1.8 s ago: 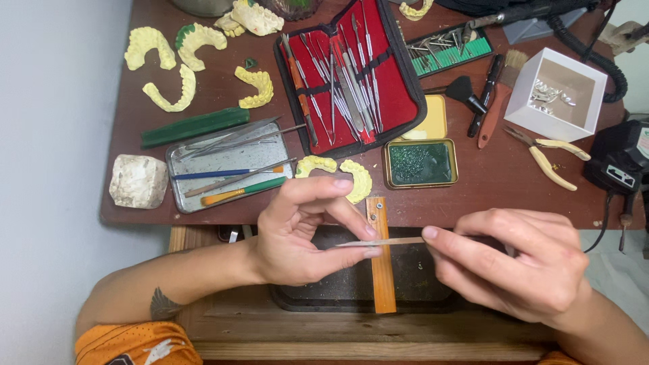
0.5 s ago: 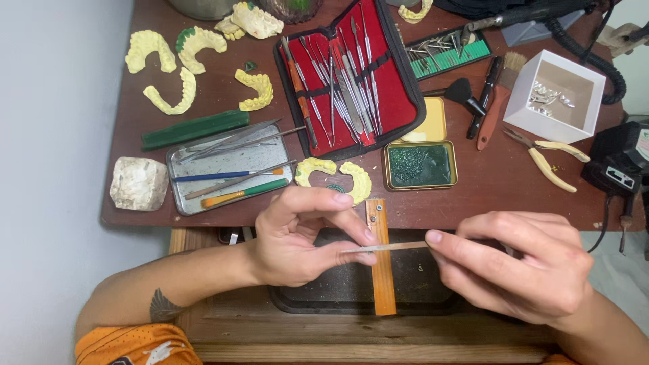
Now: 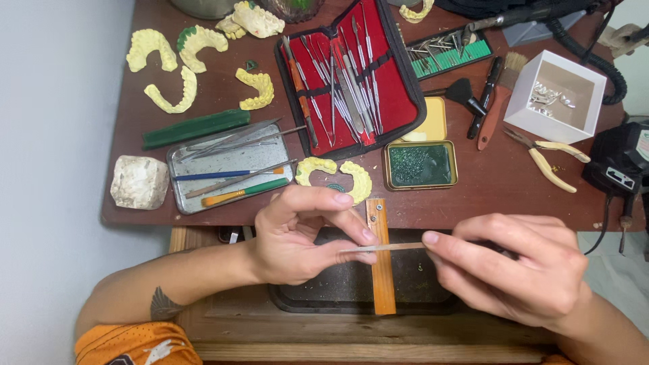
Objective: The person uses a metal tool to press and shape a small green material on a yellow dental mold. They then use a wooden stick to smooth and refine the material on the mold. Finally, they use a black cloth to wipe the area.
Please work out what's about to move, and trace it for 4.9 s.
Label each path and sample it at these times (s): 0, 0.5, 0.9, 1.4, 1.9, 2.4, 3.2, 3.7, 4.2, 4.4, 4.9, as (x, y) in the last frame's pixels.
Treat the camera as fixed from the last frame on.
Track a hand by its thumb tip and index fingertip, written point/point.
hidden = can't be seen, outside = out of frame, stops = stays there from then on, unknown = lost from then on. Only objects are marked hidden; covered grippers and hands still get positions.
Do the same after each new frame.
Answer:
thin metal needle file: (391, 246) (404, 247) (390, 244) (425, 226) (436, 217) (410, 239) (408, 240) (407, 240) (424, 233) (422, 234) (419, 239)
left hand: (372, 261)/(345, 203) (357, 256)/(342, 202) (367, 263)/(346, 206) (372, 260)/(352, 230) (369, 250)/(361, 239) (372, 250)/(355, 216) (371, 255)/(351, 197) (371, 254)/(350, 193) (373, 252)/(356, 214) (376, 255)/(360, 225) (371, 248)/(358, 232)
right hand: (433, 253)/(434, 239) (441, 242)/(442, 234) (429, 245)/(430, 234) (464, 223)/(468, 213) (477, 210)/(480, 204) (450, 233)/(453, 229) (447, 236)/(449, 229) (446, 236)/(447, 229) (468, 224)/(469, 220) (459, 223)/(464, 220) (459, 225)/(459, 223)

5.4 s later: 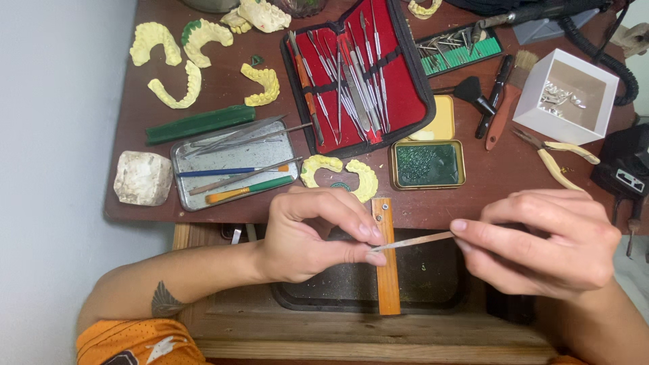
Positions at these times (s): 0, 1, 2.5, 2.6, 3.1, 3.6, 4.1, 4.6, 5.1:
thin metal needle file: (420, 239) (407, 242) (403, 241) (414, 243) (435, 240) (411, 242) (399, 241) (425, 239) (404, 238)
right hand: (455, 231)/(458, 224) (443, 236)/(446, 229) (441, 240)/(443, 230) (453, 234)/(455, 229) (474, 224)/(478, 219) (447, 234)/(451, 228) (437, 239)/(437, 230) (466, 231)/(466, 221) (442, 234)/(444, 227)

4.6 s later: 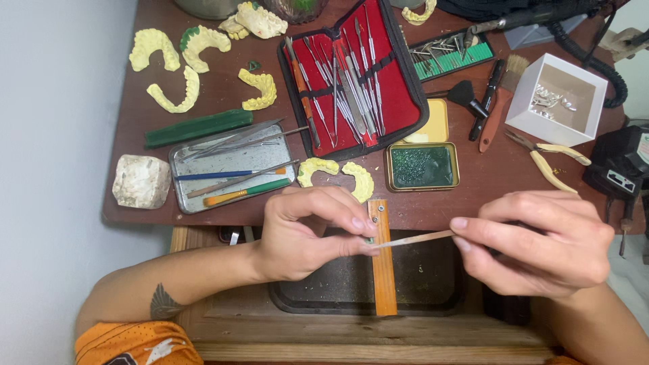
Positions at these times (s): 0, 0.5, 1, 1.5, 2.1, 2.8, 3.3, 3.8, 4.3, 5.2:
thin metal needle file: (419, 238) (398, 238) (394, 242) (395, 246) (431, 231) (416, 242) (411, 245) (401, 241) (397, 241) (409, 246)
left hand: (373, 255)/(356, 231) (375, 257)/(355, 237) (378, 260)/(360, 241) (378, 264)/(361, 243) (374, 250)/(355, 238) (376, 262)/(353, 240) (378, 261)/(346, 235) (374, 261)/(340, 233) (373, 260)/(340, 236) (376, 262)/(344, 238)
right hand: (458, 231)/(459, 221) (435, 234)/(437, 226) (430, 242)/(432, 232) (433, 246)/(436, 236) (473, 224)/(475, 219) (454, 234)/(456, 230) (449, 240)/(452, 234) (436, 236)/(440, 228) (434, 240)/(436, 228) (447, 244)/(451, 233)

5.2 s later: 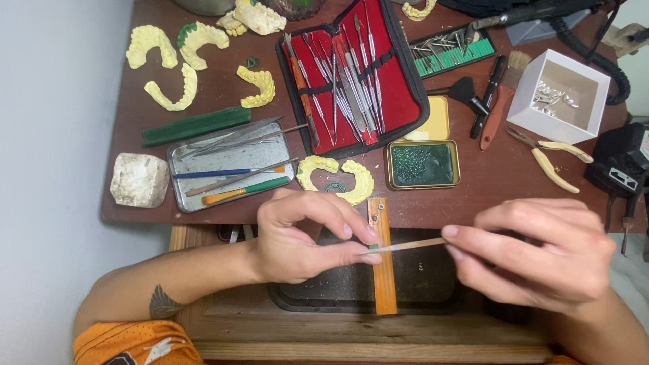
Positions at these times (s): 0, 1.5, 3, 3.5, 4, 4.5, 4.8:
thin metal needle file: (409, 245) (413, 247) (406, 249) (389, 256) (413, 248) (393, 256) (392, 258)
small green wax piece: (373, 246) (368, 246) (369, 253) (370, 255) stops
left hand: (375, 261)/(343, 238) (381, 261)/(352, 242) (386, 262)/(343, 215) (382, 274)/(339, 222) (380, 273)/(337, 223) (378, 275)/(341, 229) (381, 277)/(343, 227)
right hand: (447, 243)/(451, 232) (456, 236)/(457, 241) (445, 246)/(446, 236) (423, 250)/(425, 239) (448, 236)/(450, 229) (425, 244)/(427, 236) (426, 247)/(427, 239)

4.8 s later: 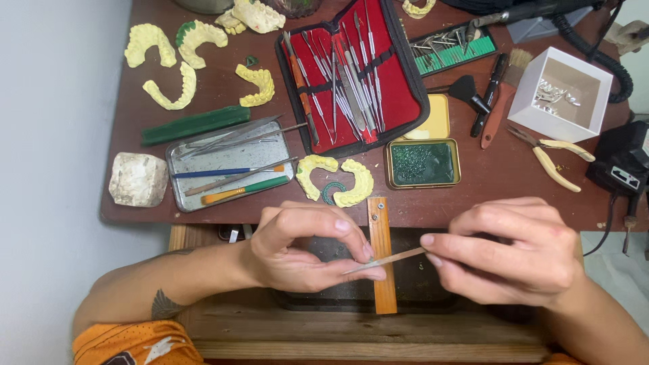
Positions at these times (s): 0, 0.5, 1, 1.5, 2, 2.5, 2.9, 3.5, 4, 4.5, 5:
thin metal needle file: (391, 259) (413, 249) (404, 257) (393, 255) (425, 238) (432, 234) (436, 225) (417, 234) (412, 234) (409, 237) (430, 240)
small green wax piece: (368, 260) (366, 261) (364, 262) (367, 256) (371, 250) (369, 245) (369, 245) (368, 244) (369, 248) (372, 251) (374, 254)
left hand: (380, 277)/(342, 227) (377, 283)/(336, 233) (373, 281)/(332, 238) (377, 281)/(338, 236) (378, 259)/(348, 233) (379, 258)/(356, 227) (371, 245)/(369, 240) (372, 256)/(342, 219) (371, 257)/(343, 221) (372, 259)/(347, 222) (375, 265)/(347, 224)
right hand: (425, 247)/(427, 239) (450, 237)/(451, 229) (435, 246)/(439, 236) (425, 247)/(427, 236) (464, 229)/(471, 223) (474, 225)/(477, 216) (475, 212)/(477, 205) (452, 219)/(454, 211) (444, 220)/(443, 213) (440, 224)/(438, 214) (460, 222)/(461, 213)

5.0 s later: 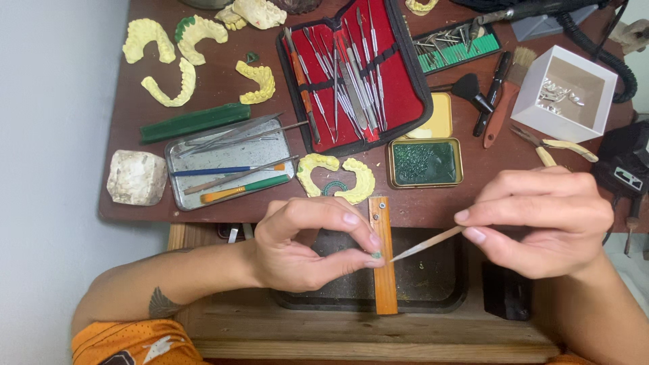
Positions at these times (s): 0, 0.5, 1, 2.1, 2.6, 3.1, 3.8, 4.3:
thin metal needle file: (433, 241) (417, 238) (411, 242) (436, 228) (432, 233) (424, 237) (406, 238) (398, 244)
left hand: (378, 267)/(349, 225) (380, 271)/(348, 224) (378, 270)/(347, 227) (376, 254)/(365, 241) (375, 263)/(364, 252) (376, 267)/(359, 252) (381, 260)/(348, 238) (378, 258)/(352, 240)
right hand: (464, 223)/(464, 214) (452, 223)/(452, 216) (443, 230)/(444, 222) (475, 214)/(477, 206) (473, 220)/(477, 211) (460, 221)/(463, 214) (440, 229)/(443, 222) (433, 236)/(435, 229)

